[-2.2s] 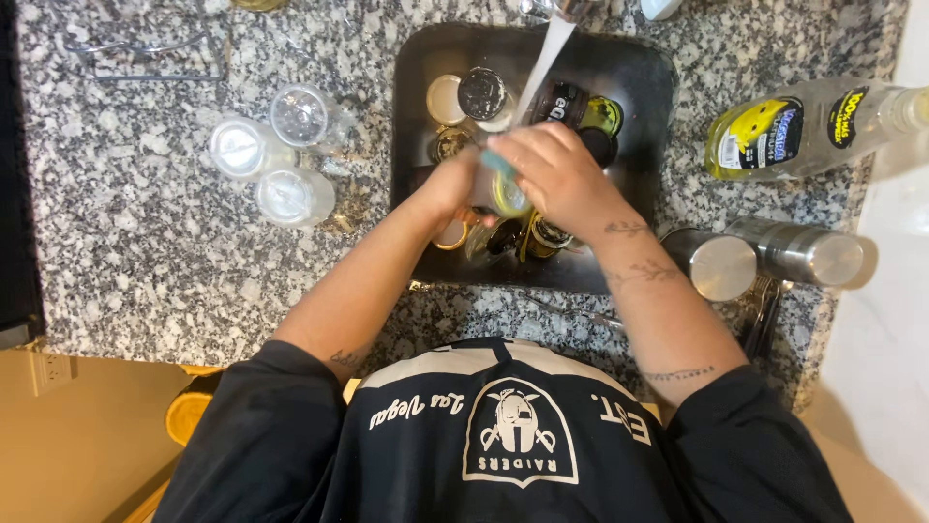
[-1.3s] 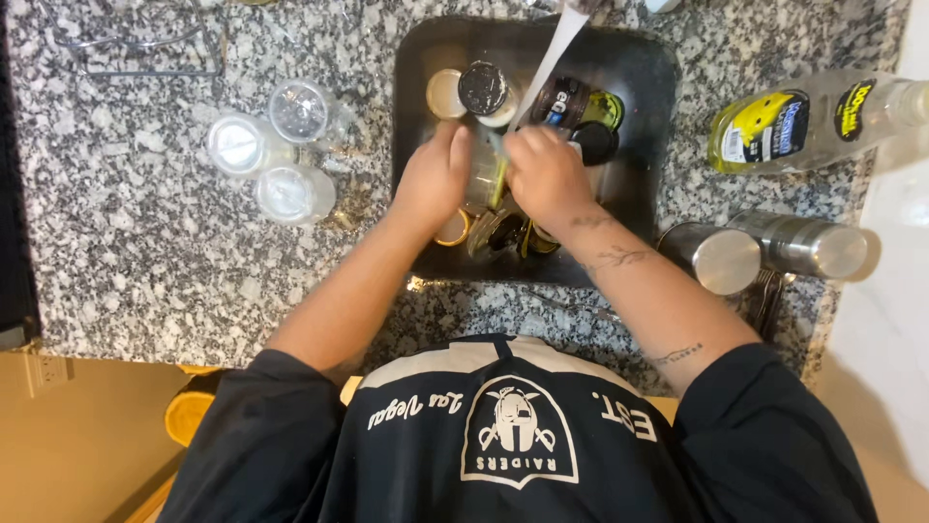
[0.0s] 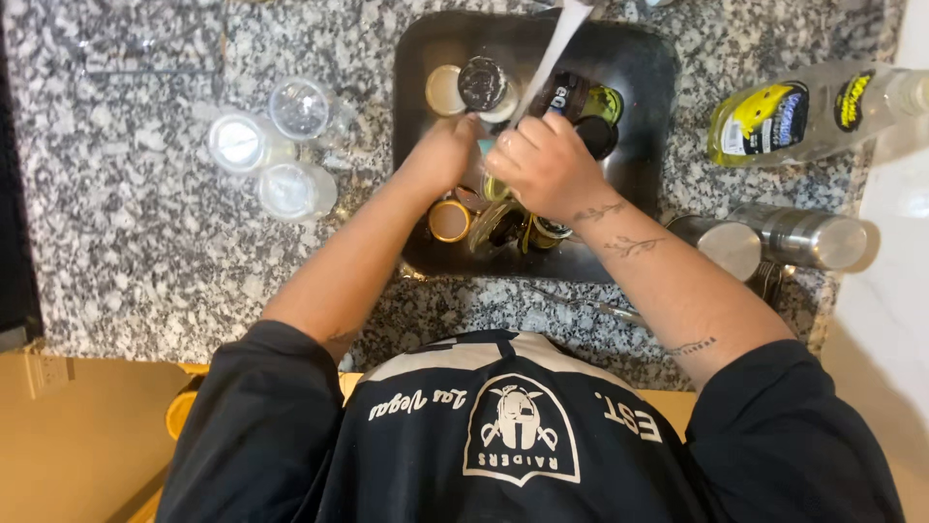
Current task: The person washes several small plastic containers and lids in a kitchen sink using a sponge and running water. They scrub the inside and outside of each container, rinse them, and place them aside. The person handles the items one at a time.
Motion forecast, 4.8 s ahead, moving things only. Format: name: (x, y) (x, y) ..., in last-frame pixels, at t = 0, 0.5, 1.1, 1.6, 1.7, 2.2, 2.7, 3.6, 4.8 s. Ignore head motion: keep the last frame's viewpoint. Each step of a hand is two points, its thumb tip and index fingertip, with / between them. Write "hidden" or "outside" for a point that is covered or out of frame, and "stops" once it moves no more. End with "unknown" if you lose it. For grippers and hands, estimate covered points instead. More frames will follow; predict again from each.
small clear jar with teal label: (483, 167) (489, 164) (496, 167) (506, 168) (503, 154) (510, 145) (525, 148) (505, 171) (485, 169)
green sponge: (491, 151) (507, 163) (518, 149) (519, 200) (523, 189) (533, 165) (551, 185) (508, 134) (500, 154)
left hand: (471, 112)/(478, 145) (469, 117)/(487, 122) (488, 117)/(495, 122) (480, 179)/(493, 132) (480, 164)/(489, 109) (493, 117)/(506, 116) (547, 190)/(519, 99) (525, 207)/(509, 134) (451, 111)/(497, 130)
right hand: (504, 155)/(504, 164) (519, 155)/(516, 148) (518, 141)/(527, 147) (481, 153)/(482, 165) (502, 159)/(498, 157) (514, 148)/(511, 134) (513, 134)/(505, 125) (510, 112)/(502, 118) (500, 158)/(480, 141)

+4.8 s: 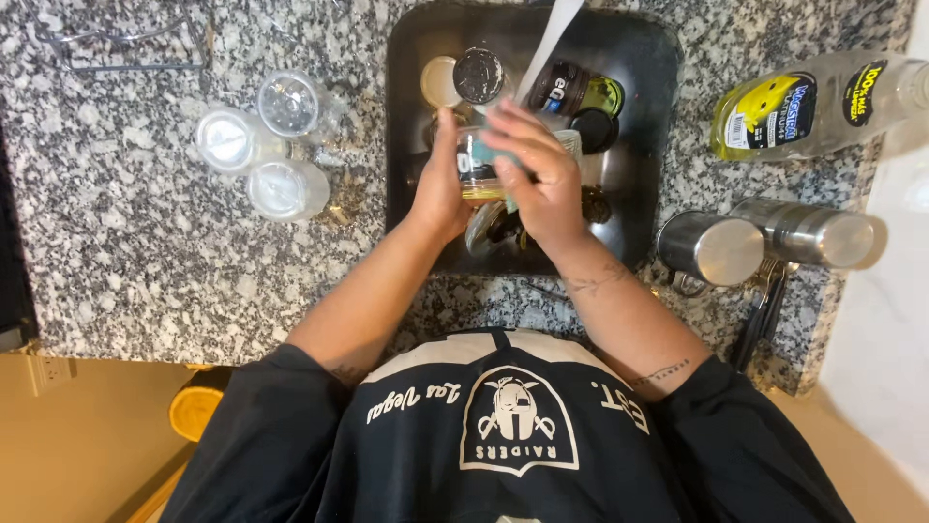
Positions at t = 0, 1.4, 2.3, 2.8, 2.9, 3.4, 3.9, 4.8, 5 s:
small clear jar with teal label: (482, 163) (487, 167) (503, 125) (487, 128) (494, 134) (491, 137) (493, 139) (511, 150) (494, 144)
green sponge: (496, 148) (468, 149) (525, 116) (515, 113) (525, 119) (513, 128) (518, 120) (531, 127) (494, 109)
left hand: (447, 102)/(496, 122) (447, 132)/(482, 140) (473, 80)/(491, 74) (499, 98)/(489, 92) (506, 111)/(491, 95) (490, 111)/(479, 102) (473, 96)/(489, 94) (512, 119)/(546, 112) (476, 105)/(532, 98)
right hand: (497, 153)/(477, 135) (482, 156)/(456, 135) (553, 81)/(516, 66) (507, 120)/(536, 81) (548, 94)/(535, 75) (553, 98)/(526, 95) (554, 84)/(523, 78) (533, 172)/(539, 108) (483, 177)/(474, 111)

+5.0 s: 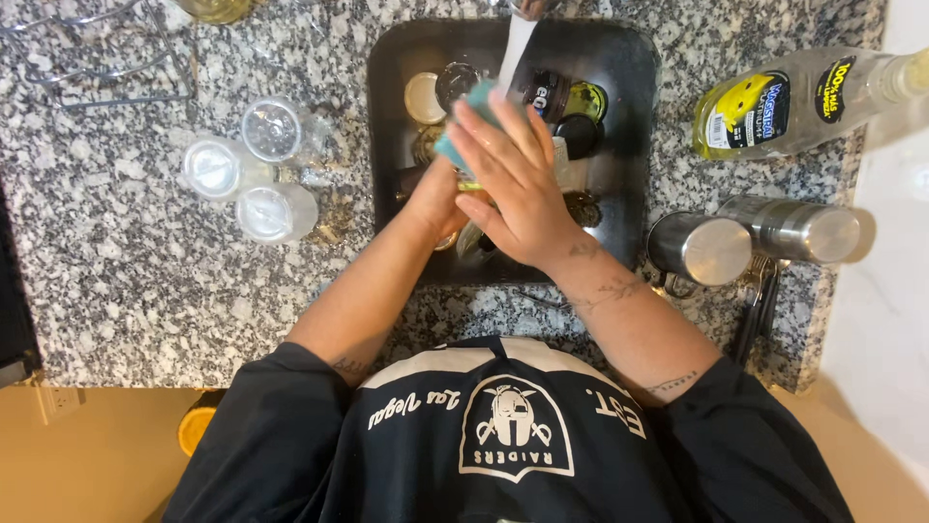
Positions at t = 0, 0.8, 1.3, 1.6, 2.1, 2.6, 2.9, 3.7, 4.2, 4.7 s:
small clear jar with teal label: (473, 160) (498, 173) (478, 156) (486, 170) (486, 139) (495, 157) (508, 159) (503, 169) (501, 179) (506, 185)
green sponge: (467, 128) (497, 141) (498, 158) (497, 162) (513, 200) (520, 191) (539, 170) (527, 162) (518, 179) (519, 192)
left hand: (451, 123)/(508, 112) (473, 142)/(495, 139) (468, 125)/(492, 134) (465, 134)/(480, 140) (472, 145)/(452, 97) (485, 179)/(473, 106) (492, 178)/(479, 113) (498, 202)/(491, 133) (503, 213)/(503, 144) (511, 225)/(515, 155)
right hand: (462, 194)/(449, 131) (506, 137)/(493, 126) (500, 170)/(492, 162) (494, 168)/(491, 163) (524, 159)/(511, 152) (525, 198)/(509, 145) (541, 188)/(524, 155) (537, 170)/(565, 146) (543, 157)/(520, 153) (566, 167)/(514, 174)

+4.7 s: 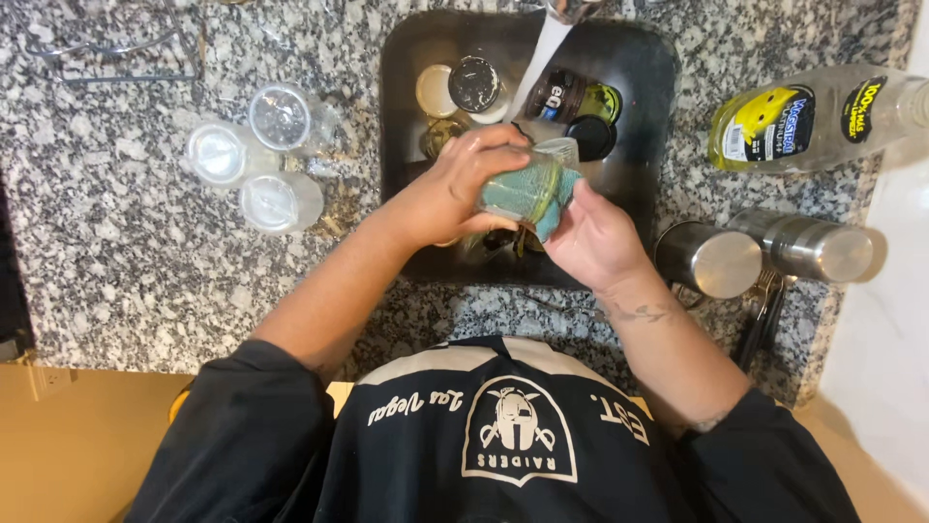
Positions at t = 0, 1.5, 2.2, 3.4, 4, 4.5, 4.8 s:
small clear jar with teal label: (520, 186) (487, 204) (503, 153) (498, 161) (471, 149) (477, 175) (493, 144)
green sponge: (531, 193) (509, 216) (540, 155) (523, 153) (497, 159) (510, 177) (525, 152)
left hand: (521, 227)/(531, 157) (473, 161)/(493, 192) (508, 167)/(486, 114) (472, 121)/(473, 122) (451, 124)/(451, 121) (474, 159)/(467, 141) (500, 159)/(476, 106)
right hand: (582, 170)/(528, 175) (535, 232)/(498, 225) (581, 110)/(514, 117) (522, 155)/(516, 175) (485, 161)/(490, 134) (512, 158)/(508, 179) (532, 109)/(516, 110)

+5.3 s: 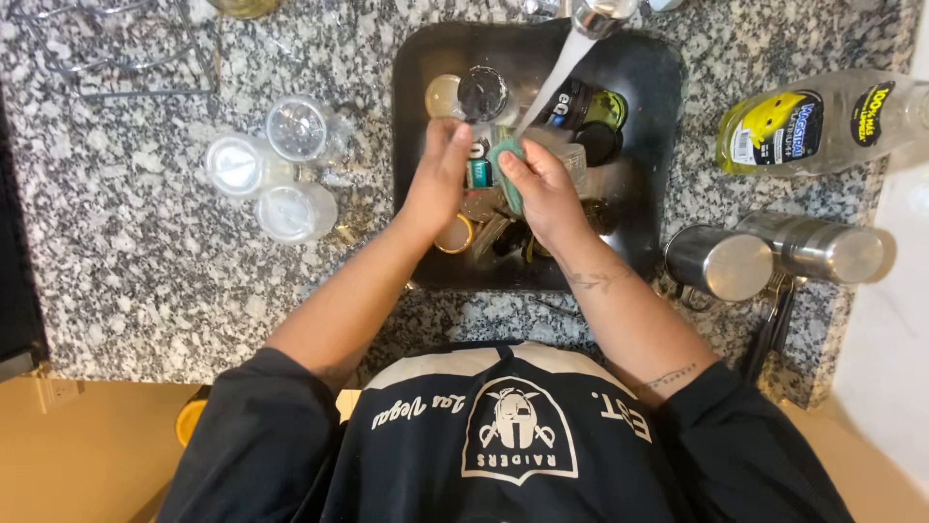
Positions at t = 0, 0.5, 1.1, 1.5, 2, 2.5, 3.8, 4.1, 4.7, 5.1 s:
small clear jar with teal label: (479, 157) (497, 158) (492, 159) (484, 164) (477, 163) (482, 164) (485, 161) (499, 161) (501, 114) (523, 110)
green sponge: (508, 169) (525, 154) (516, 152) (514, 167) (506, 172) (489, 180) (501, 182) (528, 155) (547, 165) (547, 165)
left hand: (463, 127)/(465, 127) (513, 181)/(497, 133) (498, 187)/(495, 137) (466, 127)/(468, 133) (474, 148)/(467, 131) (468, 135)/(475, 145) (459, 140)/(466, 123) (510, 196)/(502, 152) (457, 103)/(506, 129) (499, 99)/(533, 102)
right hand: (503, 155)/(496, 144) (526, 121)/(511, 126) (509, 122)/(507, 134) (518, 136)/(503, 140) (500, 155)/(496, 141) (488, 175)/(498, 190) (495, 173)/(500, 184) (530, 129)/(517, 143) (559, 238)/(558, 211) (611, 317)/(606, 296)

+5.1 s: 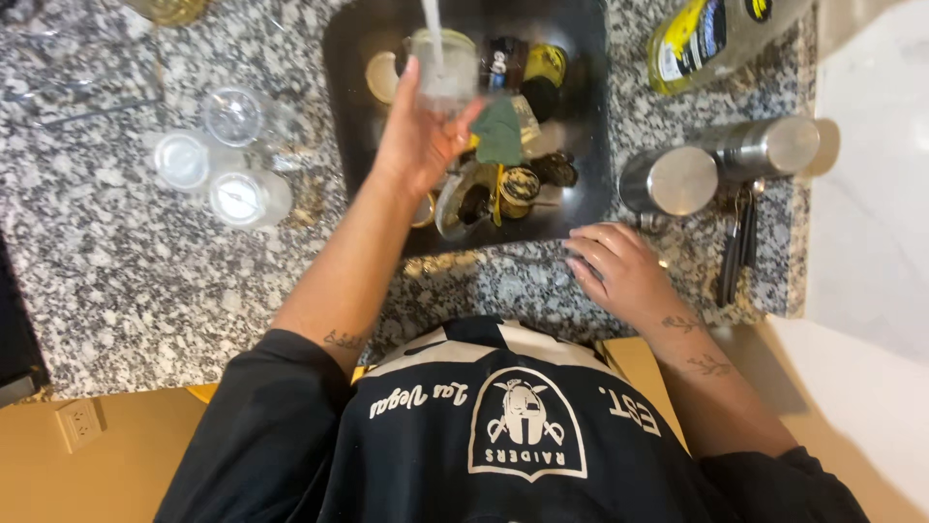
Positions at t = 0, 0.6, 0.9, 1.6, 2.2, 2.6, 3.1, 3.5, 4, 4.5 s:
small clear jar with teal label: (443, 68) (419, 133) (423, 156) (438, 158) (436, 143) (437, 160) (436, 140) (436, 147) (428, 150) (440, 142)
metal table knife: (555, 261) (586, 241) (490, 189) (459, 184) (460, 171) (478, 152) (456, 107) (461, 108) (446, 129) (460, 109)
left hand: (411, 58)/(457, 62) (414, 138)/(412, 110) (392, 135)/(413, 129) (406, 128)/(435, 128) (395, 107)/(432, 114) (403, 112)/(449, 126) (413, 94)/(436, 108) (403, 104)/(438, 122) (400, 106)/(418, 121) (417, 91)/(438, 114)
right hand: (573, 262)/(565, 243) (584, 249)/(587, 231) (496, 200)/(496, 186) (462, 188)/(488, 189) (459, 162)/(480, 170) (489, 157)/(486, 154) (428, 199)/(465, 112) (449, 201)/(488, 105) (427, 201)/(464, 126) (431, 193)/(479, 122)

